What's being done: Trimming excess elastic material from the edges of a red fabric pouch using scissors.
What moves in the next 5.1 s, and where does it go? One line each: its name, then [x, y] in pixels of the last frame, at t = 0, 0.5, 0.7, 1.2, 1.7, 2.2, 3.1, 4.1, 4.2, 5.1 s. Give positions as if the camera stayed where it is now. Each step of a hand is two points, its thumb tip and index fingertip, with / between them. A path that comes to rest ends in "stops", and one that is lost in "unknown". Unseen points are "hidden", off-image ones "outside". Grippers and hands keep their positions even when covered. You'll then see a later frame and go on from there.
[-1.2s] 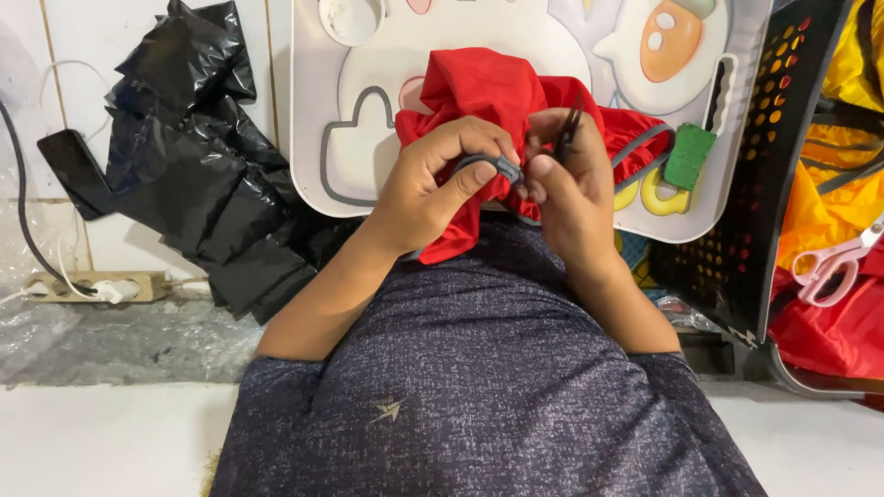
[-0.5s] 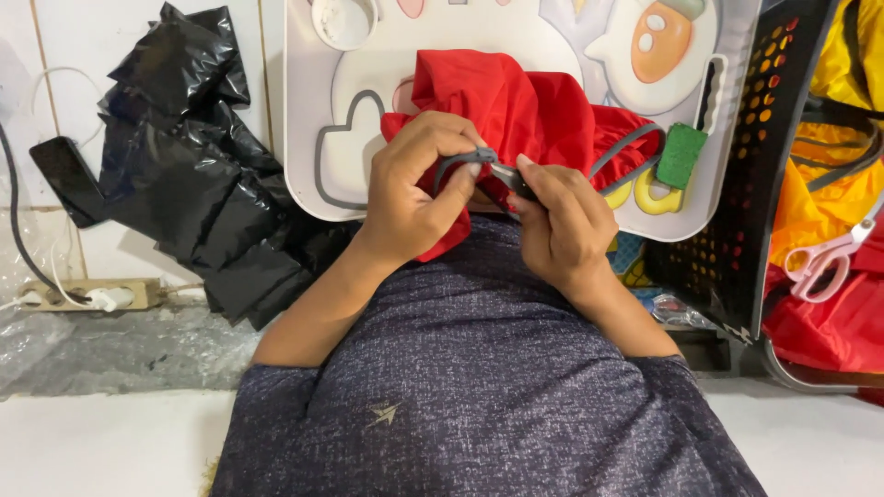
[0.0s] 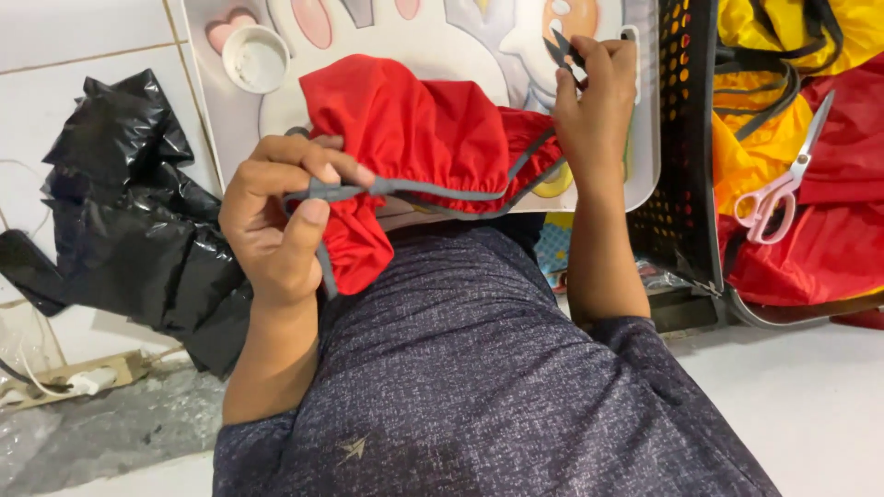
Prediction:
red fabric pouch with gray elastic trim: [412, 149] [402, 156] [398, 162] [381, 163] [364, 172] [336, 169] [339, 174] [347, 177] [345, 176] [361, 168]
black thread snips: [568, 58] [509, 82] stops
pink-handled scissors: [787, 177] [787, 177] [757, 175] [767, 207] [525, 148] [351, 199] [374, 202] [379, 198] [389, 196] [338, 218]
left hand: [322, 200]/[309, 195] [343, 179]/[324, 164] [346, 183]/[329, 169] [342, 187]/[327, 182] [325, 172]/[319, 174] [326, 182]/[313, 177] [328, 181]/[325, 177] [329, 189]/[320, 180] [324, 190]/[316, 180] [332, 188]/[321, 173]
right hand: [563, 74]/[571, 42] [803, 163]/[786, 181] [734, 193]/[759, 210] [786, 205]/[777, 234] [536, 246]/[574, 165] [440, 224]/[455, 183] [446, 218]/[465, 203] [454, 226]/[468, 197] [446, 242]/[468, 196] [434, 220]/[456, 202]

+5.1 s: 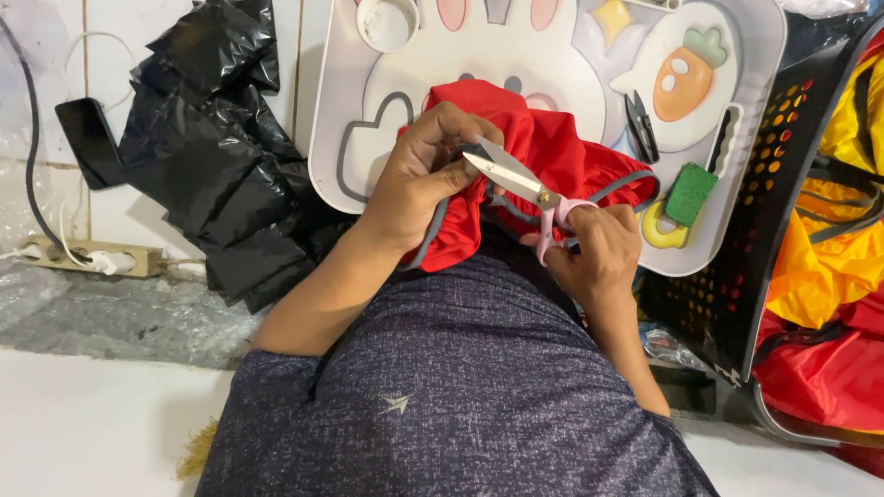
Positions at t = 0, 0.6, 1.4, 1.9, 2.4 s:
red fabric pouch with gray elastic trim: [517, 155] [532, 166] [525, 158] [520, 151] [535, 149]
black thread snips: [641, 126] [641, 126] [640, 120] [631, 176] [536, 207]
pink-handled scissors: [536, 195] outside [829, 283] stops
left hand: [481, 163]/[476, 146] [481, 192]/[470, 176] [477, 180]/[469, 191] [484, 181]/[476, 197] [500, 186]/[492, 200]
right hand: [531, 227]/[563, 218] [820, 253]/[869, 227] [629, 133]/[659, 115] [610, 179]/[627, 153] [517, 217]/[538, 195]

